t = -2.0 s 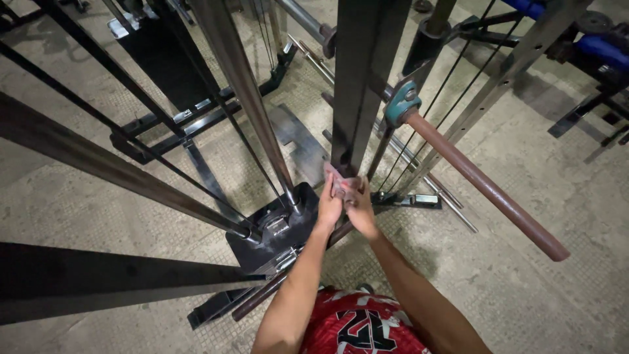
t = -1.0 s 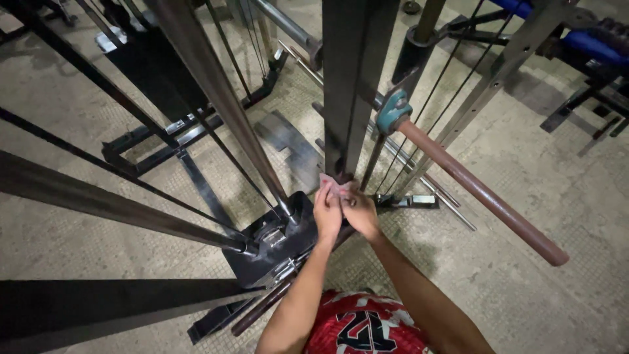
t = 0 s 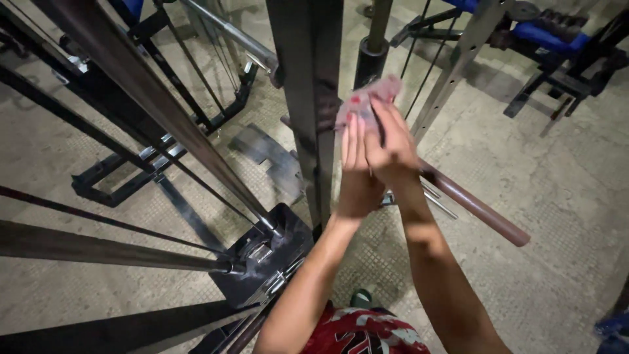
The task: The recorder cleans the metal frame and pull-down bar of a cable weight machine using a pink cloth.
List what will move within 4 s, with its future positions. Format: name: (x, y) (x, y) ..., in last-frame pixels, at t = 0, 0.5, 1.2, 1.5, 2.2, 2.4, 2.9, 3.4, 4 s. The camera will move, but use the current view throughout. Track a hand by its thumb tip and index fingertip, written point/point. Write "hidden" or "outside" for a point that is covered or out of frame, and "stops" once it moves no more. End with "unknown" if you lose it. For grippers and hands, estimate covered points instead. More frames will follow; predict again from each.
pink cloth with red spots: (366, 102) (367, 101) (362, 107) (360, 115) (355, 156) (362, 181) (381, 191) (420, 138) (394, 62)
left hand: (387, 156)/(369, 123) (384, 159)/(370, 122) (382, 163)/(363, 122) (382, 175)/(362, 135) (364, 192)/(346, 170) (369, 212)/(362, 194) (393, 210)/(383, 202) (446, 177)/(427, 152) (429, 94)/(414, 73)
right hand: (373, 128)/(376, 100) (375, 121)/(375, 101) (371, 123)/(374, 104) (365, 139)/(370, 117) (359, 187)/(355, 163) (369, 204)/(368, 184) (390, 204)/(390, 193) (432, 157)/(419, 143) (415, 69)/(407, 53)

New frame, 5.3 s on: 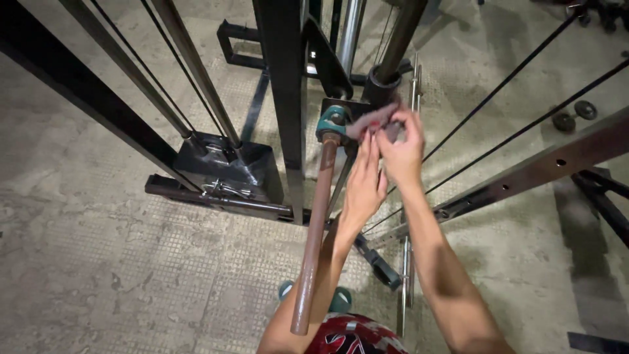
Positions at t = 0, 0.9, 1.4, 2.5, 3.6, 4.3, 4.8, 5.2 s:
pink cloth with red spots: (375, 123) (377, 142) (373, 153) (487, 167) (459, 145) (461, 132) (463, 131) (443, 156)
left hand: (382, 168)/(372, 133) (365, 181)/(362, 155) (362, 184)/(360, 160) (469, 177)/(469, 157) (438, 182)/(439, 164) (424, 177)/(432, 159) (418, 177)/(423, 151) (413, 174)/(417, 154)
right hand: (380, 130)/(392, 121) (370, 151)/(383, 149) (365, 161)/(376, 159) (487, 178)/(499, 182) (461, 153)/(486, 150) (471, 137)/(496, 134) (472, 135)/(497, 132) (453, 160)/(465, 159)

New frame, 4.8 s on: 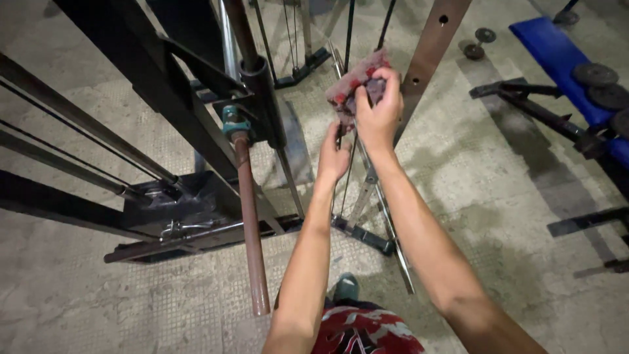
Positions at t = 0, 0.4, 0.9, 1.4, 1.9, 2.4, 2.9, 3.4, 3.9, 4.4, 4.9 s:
pink cloth with red spots: (359, 88) (356, 116) (336, 124) (334, 126) (331, 120) (344, 116) (344, 121) (341, 141) (341, 153) (335, 143) (332, 158)
left hand: (347, 143)/(342, 119) (343, 143)/(338, 124) (338, 143)/(337, 127) (339, 144)/(332, 126) (327, 130)/(306, 115) (337, 126)/(330, 108) (338, 127)/(331, 115) (334, 144)/(331, 136) (336, 159)/(333, 147) (329, 154)/(326, 139) (325, 172)/(322, 156)
right hand: (361, 87)/(377, 76) (361, 115)/(369, 110) (343, 125)/(352, 119) (341, 128)/(350, 122) (335, 127)/(345, 119) (342, 128)/(346, 116) (345, 131)/(345, 120) (342, 154)/(340, 141) (347, 164)/(343, 151) (340, 161)/(339, 143) (335, 173)/(336, 157)

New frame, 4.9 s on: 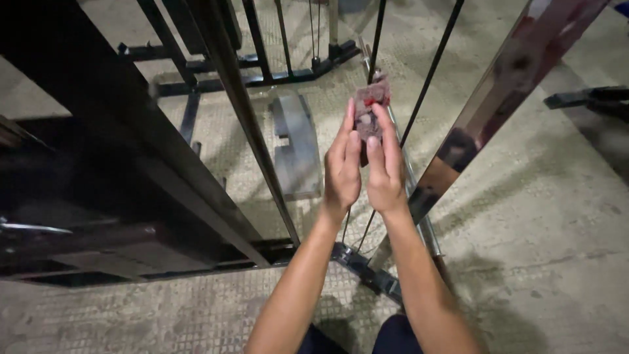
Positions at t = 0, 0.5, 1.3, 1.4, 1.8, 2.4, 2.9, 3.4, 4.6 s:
pink cloth with red spots: (371, 108) (365, 145) (349, 198) (351, 200) (361, 185) (394, 185) (386, 198) (409, 184) (377, 219)
left hand: (354, 136)/(348, 106) (343, 170)/(341, 136) (339, 216)/(336, 193) (342, 211)/(339, 189) (349, 205)/(344, 178) (375, 215)/(373, 171) (365, 215)/(375, 184) (379, 188)/(391, 161) (389, 208)/(369, 184)
right hand: (374, 139)/(377, 108) (361, 170)/(373, 139) (343, 229)/(354, 198) (349, 224)/(358, 195) (359, 214)/(365, 181) (377, 218)/(408, 184) (371, 225)/(392, 195) (383, 201)/(425, 175) (363, 218)/(372, 207)

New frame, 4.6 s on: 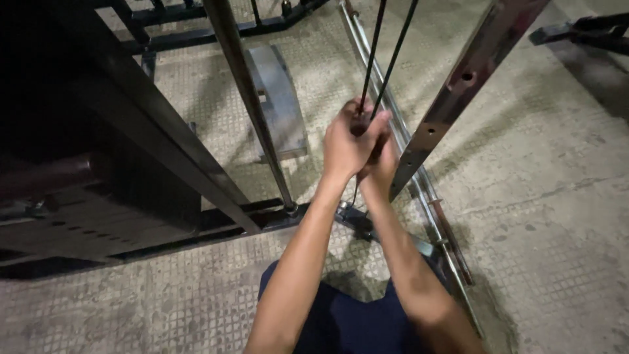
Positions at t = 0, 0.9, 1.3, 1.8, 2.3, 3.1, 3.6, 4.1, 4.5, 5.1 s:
pink cloth with red spots: (374, 138) (348, 180) (347, 180) (356, 173) (350, 169) (350, 195) (344, 215) (327, 233) (317, 202) (320, 201)
left hand: (386, 114)/(364, 96) (365, 117)/(362, 115) (354, 148)/(354, 144) (357, 141)/(354, 136) (356, 140)/(355, 142) (369, 158)/(364, 150) (348, 203)/(336, 188) (324, 228)/(314, 209) (316, 223)/(304, 199) (318, 224)/(316, 201)
right hand: (360, 138)/(368, 127) (350, 168)/(356, 160) (346, 170)/(350, 163) (355, 171)/(357, 156) (351, 165)/(353, 151) (357, 196)/(358, 180) (339, 214)/(339, 196) (333, 233)/(333, 220) (325, 221)/(326, 199) (324, 217)/(323, 198)

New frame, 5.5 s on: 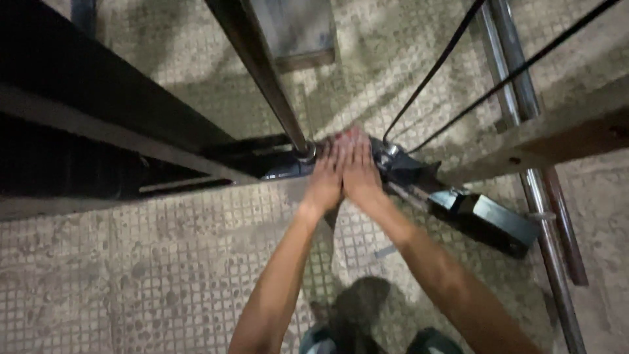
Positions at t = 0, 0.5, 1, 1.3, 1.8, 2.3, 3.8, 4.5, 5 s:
pink cloth with red spots: (344, 144) (346, 140) (368, 173) (387, 175) (397, 183) (397, 187) (410, 195) (421, 181) (447, 161)
left hand: (340, 177)/(343, 148) (342, 172)/(343, 143) (367, 212)/(370, 178) (371, 209)/(388, 181) (395, 211)/(401, 186) (391, 208)/(399, 187) (404, 214)/(404, 203) (411, 198)/(408, 186) (437, 188)/(433, 168)
right hand: (348, 169)/(348, 143) (353, 170)/(352, 140) (373, 197)/(378, 174) (380, 204)/(396, 175) (403, 216)/(409, 189) (401, 208)/(407, 191) (420, 205)/(423, 193) (423, 196)/(440, 179) (450, 183)/(472, 165)

